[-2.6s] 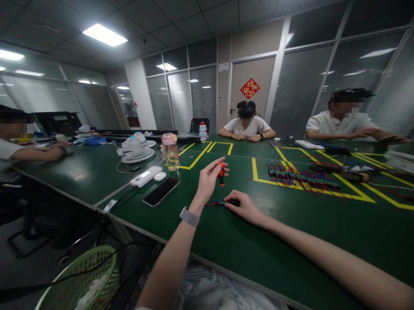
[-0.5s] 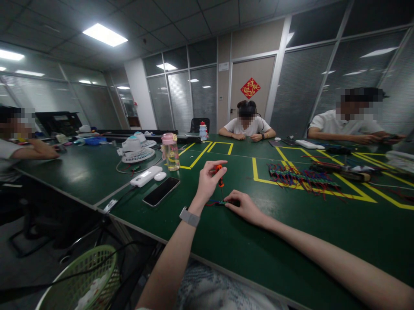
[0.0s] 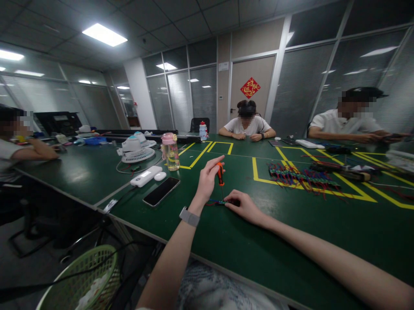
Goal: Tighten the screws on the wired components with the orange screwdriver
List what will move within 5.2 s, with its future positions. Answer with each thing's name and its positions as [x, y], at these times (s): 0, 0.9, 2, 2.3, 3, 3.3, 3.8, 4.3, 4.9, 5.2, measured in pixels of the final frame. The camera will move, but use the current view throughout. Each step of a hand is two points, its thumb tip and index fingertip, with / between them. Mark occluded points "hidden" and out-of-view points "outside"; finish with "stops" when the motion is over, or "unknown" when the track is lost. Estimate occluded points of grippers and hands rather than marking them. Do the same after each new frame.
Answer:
orange screwdriver: [221, 178] [223, 178] [223, 177] [221, 179] [222, 178] [221, 178] [221, 178] [217, 177] [219, 184] [218, 196]
left hand: [221, 166]/[224, 158] [223, 167]/[226, 158] [222, 166]/[226, 157] [226, 169]/[226, 161] [224, 167]/[226, 159] [222, 166]/[225, 158] [224, 167]/[223, 158] [218, 164]/[216, 158] [229, 192]/[228, 185] [219, 206]/[222, 202]

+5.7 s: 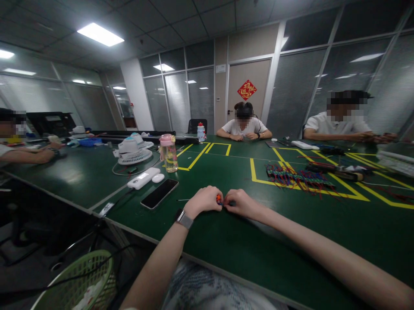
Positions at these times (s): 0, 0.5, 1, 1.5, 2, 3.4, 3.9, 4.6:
orange screwdriver: [219, 198] [219, 199] [199, 175] [209, 180] stops
small component with red and blue wires: [223, 204] [226, 203] [222, 206] [305, 215] [365, 220] [360, 220] stops
left hand: [220, 208]/[222, 204] [221, 208]/[225, 202] [210, 170]/[212, 173] [216, 177]/[217, 180] stops
right hand: [227, 207]/[224, 211] [231, 202]/[230, 205] [227, 207]/[226, 208] [317, 218]/[314, 220] [378, 224]/[377, 221] [371, 230]/[370, 228] stops

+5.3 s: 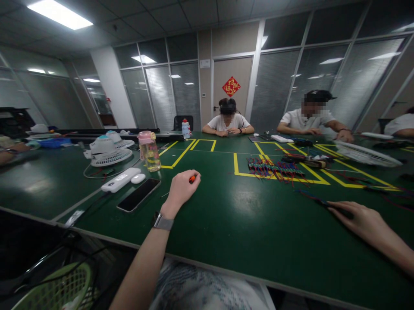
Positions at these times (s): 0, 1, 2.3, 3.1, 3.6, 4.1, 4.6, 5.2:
orange screwdriver: [192, 179] [192, 179] [193, 180] [193, 180] [193, 180] [194, 180] [192, 176] [203, 186]
small component with red and blue wires: [322, 202] [339, 176] [311, 172] hidden hidden hidden hidden hidden
small component with red and blue wires: hidden hidden [250, 164] [246, 163] [247, 165] [237, 169] [199, 205] [202, 206]
left hand: [199, 176]/[200, 179] [200, 176]/[201, 178] [200, 177]/[201, 180] [200, 177]/[201, 179] [200, 177]/[201, 180] [200, 177]/[202, 180] [200, 169]/[204, 175] [198, 158]/[200, 173]
right hand: [330, 210]/[326, 205] [347, 181]/[346, 182] [316, 164]/[313, 171] [248, 167]/[248, 164] [248, 168]/[248, 166] [240, 169]/[239, 171] [213, 207]/[208, 208] [212, 211]/[210, 210]

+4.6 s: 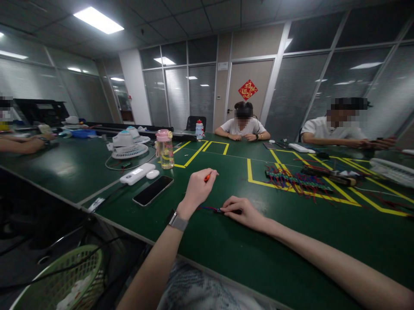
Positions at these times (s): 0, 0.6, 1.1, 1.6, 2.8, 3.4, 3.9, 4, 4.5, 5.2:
orange screwdriver: [207, 178] [219, 190] [222, 191] [228, 185] [220, 183] stops
left hand: [216, 172]/[219, 178] [216, 161]/[217, 177] [219, 164]/[220, 179] [230, 168]/[237, 172] [227, 174]/[227, 167] [220, 170]/[224, 167] [221, 171]/[226, 164] [221, 170]/[226, 162] [224, 173]/[225, 165] [218, 169]/[225, 162]

